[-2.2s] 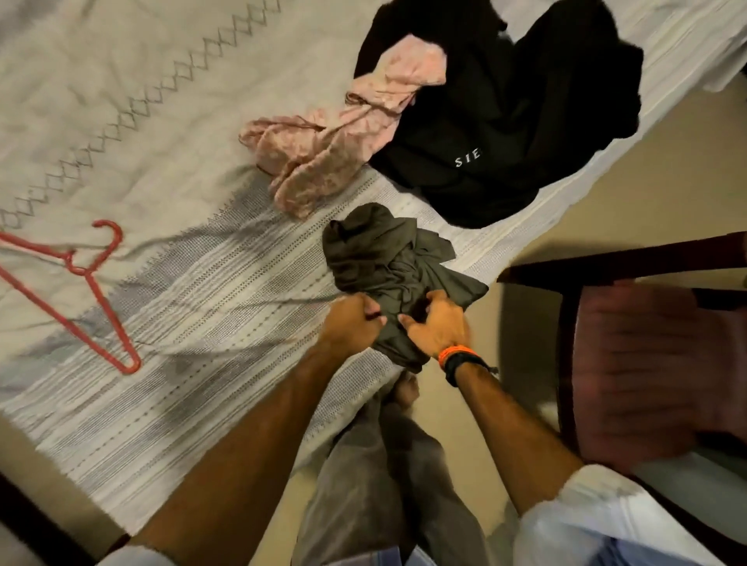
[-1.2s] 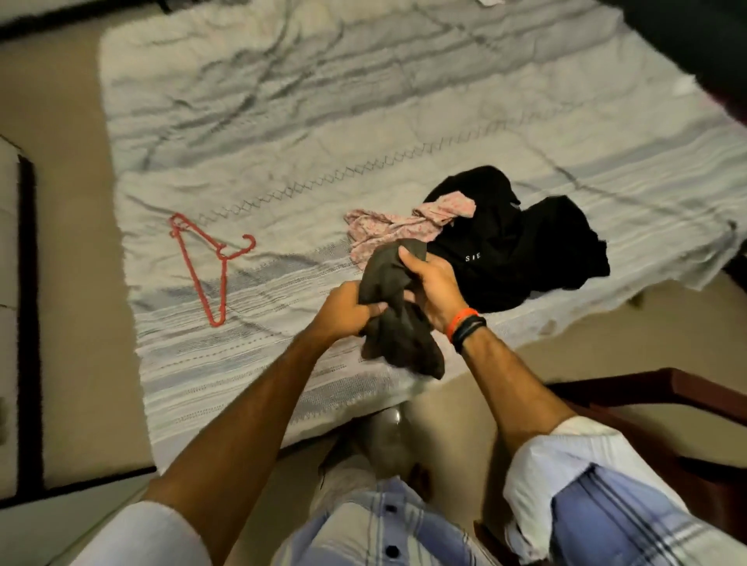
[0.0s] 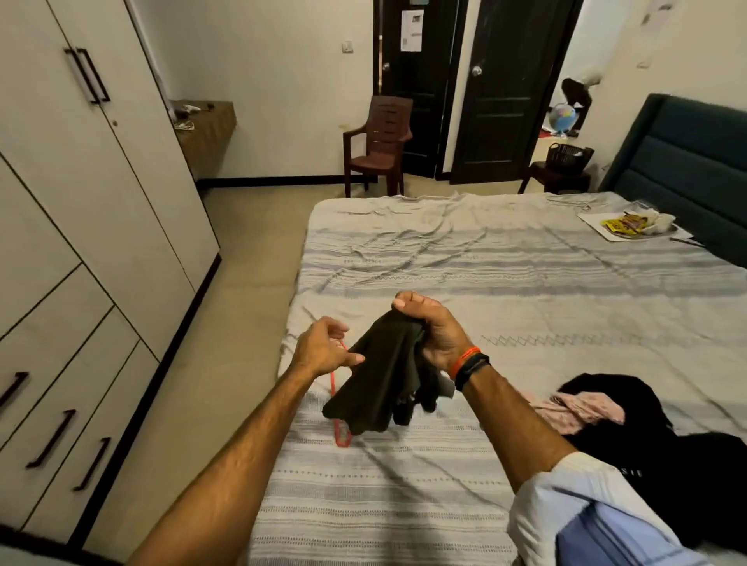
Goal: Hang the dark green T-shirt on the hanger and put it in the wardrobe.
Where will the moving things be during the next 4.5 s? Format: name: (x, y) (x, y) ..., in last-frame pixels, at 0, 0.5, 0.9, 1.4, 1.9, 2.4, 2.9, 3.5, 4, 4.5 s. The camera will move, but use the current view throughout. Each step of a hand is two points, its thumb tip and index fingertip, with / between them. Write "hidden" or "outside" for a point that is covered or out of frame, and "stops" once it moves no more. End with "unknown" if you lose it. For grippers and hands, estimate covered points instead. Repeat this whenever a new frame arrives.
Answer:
dark green T-shirt: (385, 373) (395, 391) (367, 392) (363, 383) (381, 356) (367, 335) (379, 372) (365, 385) (361, 393) (365, 399)
left hand: (362, 358)/(345, 334) (371, 291)/(362, 311) (368, 362)/(353, 342) (359, 316)/(357, 287) (378, 348)/(366, 342) (361, 265)/(358, 263) (344, 333)/(341, 336) (374, 342)/(365, 324) (338, 309)/(342, 326) (349, 349)/(347, 319)
right hand: (393, 304)/(397, 304) (393, 327)/(404, 313) (392, 318)/(391, 310) (365, 335)/(369, 327) (376, 288)/(371, 278) (372, 339)/(393, 342) (386, 277)/(389, 283) (378, 301)/(379, 317) (387, 319)/(388, 305) (367, 314)/(367, 311)

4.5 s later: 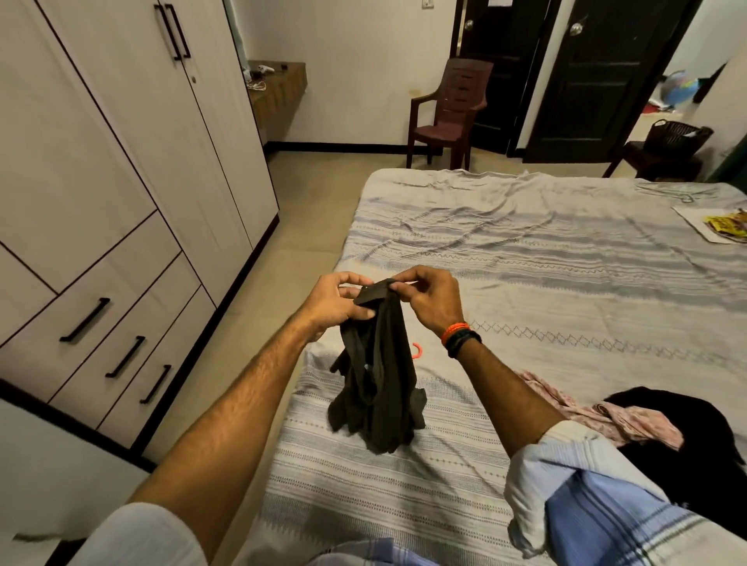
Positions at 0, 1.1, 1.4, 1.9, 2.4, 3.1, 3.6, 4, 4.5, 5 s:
dark green T-shirt: (379, 371) (376, 366) (385, 378) (364, 366) (353, 374) (363, 413) (364, 418) (358, 408) stops
red plastic hanger: (416, 351) (416, 351) (416, 351) (416, 351) (416, 351) (416, 351) (416, 351) (416, 351) (354, 305) (352, 288)
left hand: (369, 319)/(372, 289) (339, 317)/(341, 305) (352, 285)/(353, 281) (300, 280)/(300, 268) (285, 309)/(286, 302) (348, 353)/(337, 342) (350, 376)/(339, 368) (358, 362)/(349, 359) (353, 372)/(346, 368) (355, 367)/(346, 365)
right hand: (394, 286)/(394, 283) (377, 275)/(378, 274) (364, 295)/(370, 283) (419, 301)/(407, 287) (394, 287)/(406, 298) (360, 329)/(363, 332) (400, 373)/(399, 371) (388, 375)/(390, 374) (371, 362)/(373, 359) (386, 334)/(378, 334)

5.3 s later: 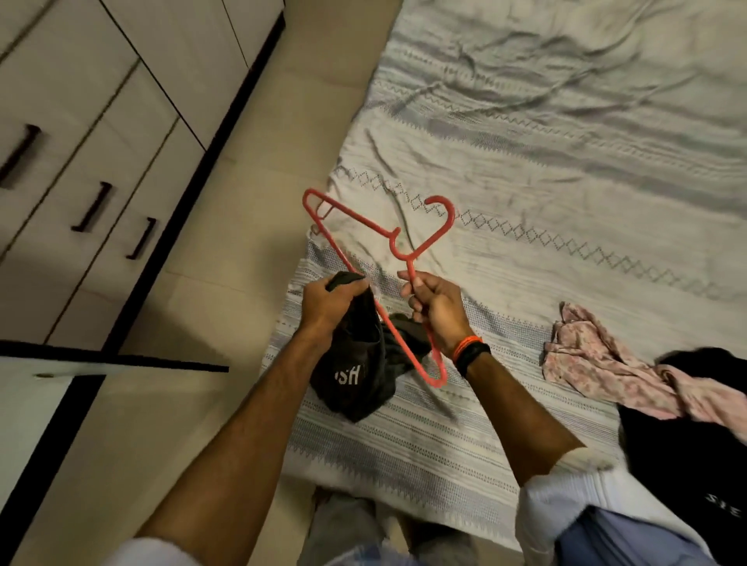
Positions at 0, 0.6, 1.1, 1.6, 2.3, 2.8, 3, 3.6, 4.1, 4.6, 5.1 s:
dark green T-shirt: (357, 356) (394, 474) (373, 467) (351, 467) (329, 446) (332, 477) (344, 479) (357, 511) (345, 510) (340, 493) (355, 469)
red plastic hanger: (383, 271) (386, 352) (359, 309) (413, 295) (410, 303) (360, 312) (360, 276) (361, 328) (329, 321) (315, 334) (273, 316)
left hand: (371, 282)/(359, 285) (373, 363)/(383, 363) (343, 320)/(363, 340) (322, 360)/(308, 347) (200, 327)/(177, 273) (333, 333)/(337, 291) (378, 327)/(405, 293) (365, 394)/(347, 335) (337, 375)/(305, 340) (294, 397)/(266, 371) (206, 350)/(196, 323)
right hand: (416, 281)/(399, 279) (459, 418)/(440, 416) (369, 403)/(401, 357) (450, 347)/(443, 329) (462, 359)/(451, 352) (356, 380)/(354, 362) (364, 367)/(352, 353) (391, 402)/(384, 399) (355, 420)/(370, 390) (381, 351)/(383, 363) (428, 366)/(430, 343)

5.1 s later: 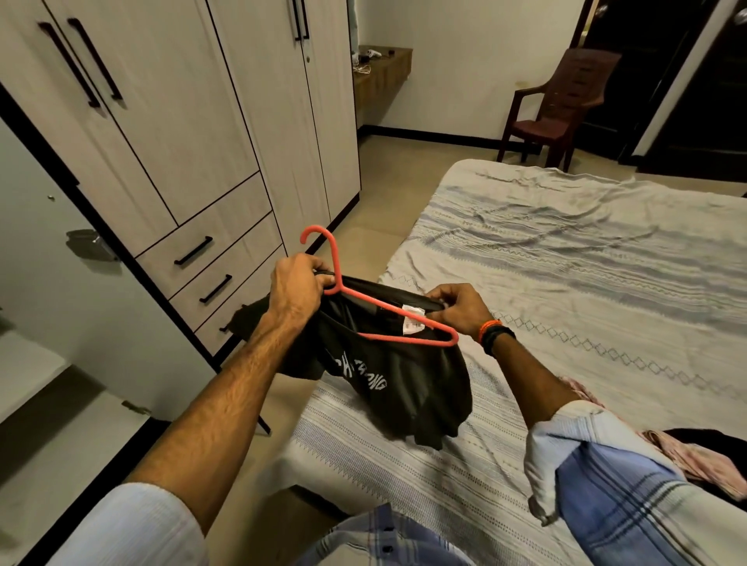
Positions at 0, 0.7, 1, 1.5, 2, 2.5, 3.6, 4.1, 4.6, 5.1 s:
dark green T-shirt: (379, 368) (370, 358) (371, 356) (372, 354) (370, 361) (380, 362) (379, 337) (412, 291) (442, 306) (446, 323)
red plastic hanger: (344, 308) (330, 298) (333, 305) (356, 305) (353, 309) (365, 299) (364, 257) (402, 168) (453, 182) (449, 206)
left hand: (331, 274)/(328, 269) (309, 276)/(307, 272) (315, 282)/(313, 280) (344, 279)/(341, 277) (348, 277)/(337, 270) (326, 286)/(322, 263) (354, 246)/(351, 245) (350, 153)/(336, 143) (389, 154)/(376, 161) (400, 162)/(393, 156)
right hand: (423, 321)/(424, 307) (448, 317)/(435, 310) (420, 297)/(415, 295) (375, 289)/(372, 288) (365, 316)/(365, 314) (391, 296)/(390, 293) (391, 251)/(387, 245) (444, 150)/(443, 152) (501, 167)/(499, 159) (489, 193)/(488, 186)

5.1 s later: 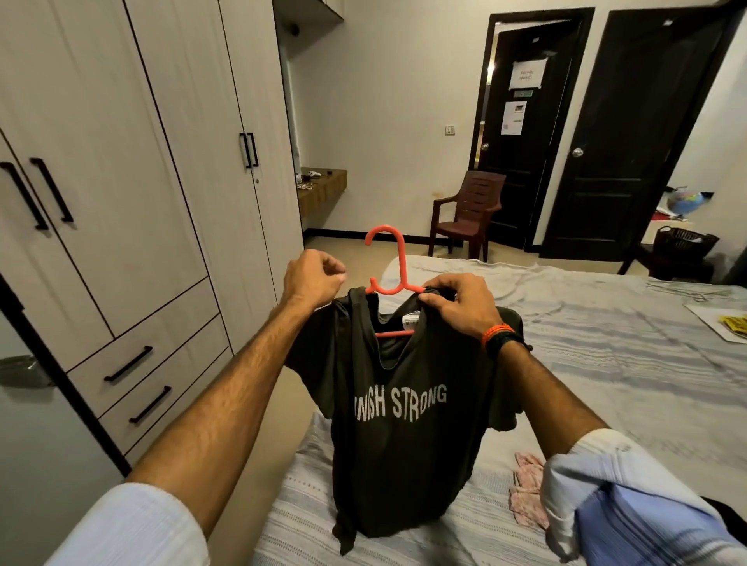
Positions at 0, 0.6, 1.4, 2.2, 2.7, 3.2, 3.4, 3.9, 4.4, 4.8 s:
dark green T-shirt: (403, 411) (391, 402) (386, 404) (383, 405) (368, 413) (373, 413) (368, 401) (351, 381) (324, 404) (281, 488)
red plastic hanger: (392, 306) (407, 294) (394, 295) (381, 301) (361, 305) (365, 304) (366, 288) (347, 247) (324, 264) (260, 286)
left hand: (348, 274)/(342, 269) (275, 293)/(276, 286) (330, 291)/(328, 293) (350, 283)/(350, 288) (332, 285)/(332, 291) (339, 296)/(335, 301) (340, 275)/(335, 282) (317, 234)/(312, 238) (291, 248)/(288, 253) (206, 270)/(205, 273)
right hand: (422, 294)/(421, 288) (434, 288)/(433, 281) (425, 288)/(425, 280) (403, 290)/(401, 282) (385, 293)/(387, 285) (387, 290)/(389, 291) (385, 275)/(389, 279) (371, 232)/(374, 234) (347, 247)/(355, 252) (294, 264)/(302, 268)

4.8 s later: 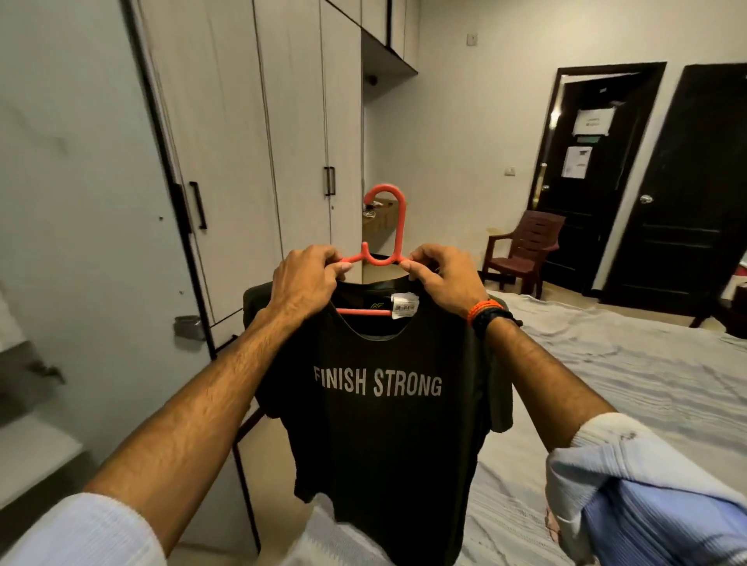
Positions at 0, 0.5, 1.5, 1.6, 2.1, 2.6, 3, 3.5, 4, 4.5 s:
dark green T-shirt: (381, 408) (157, 535) outside outside outside outside outside outside outside outside
red plastic hanger: (378, 275) (125, 322) outside outside outside outside outside outside outside outside
left hand: (349, 261)/(344, 264) (57, 309)/(55, 326) outside outside outside outside outside outside outside outside
right hand: (403, 263)/(406, 267) (159, 296)/(171, 298) outside outside outside outside outside outside outside outside

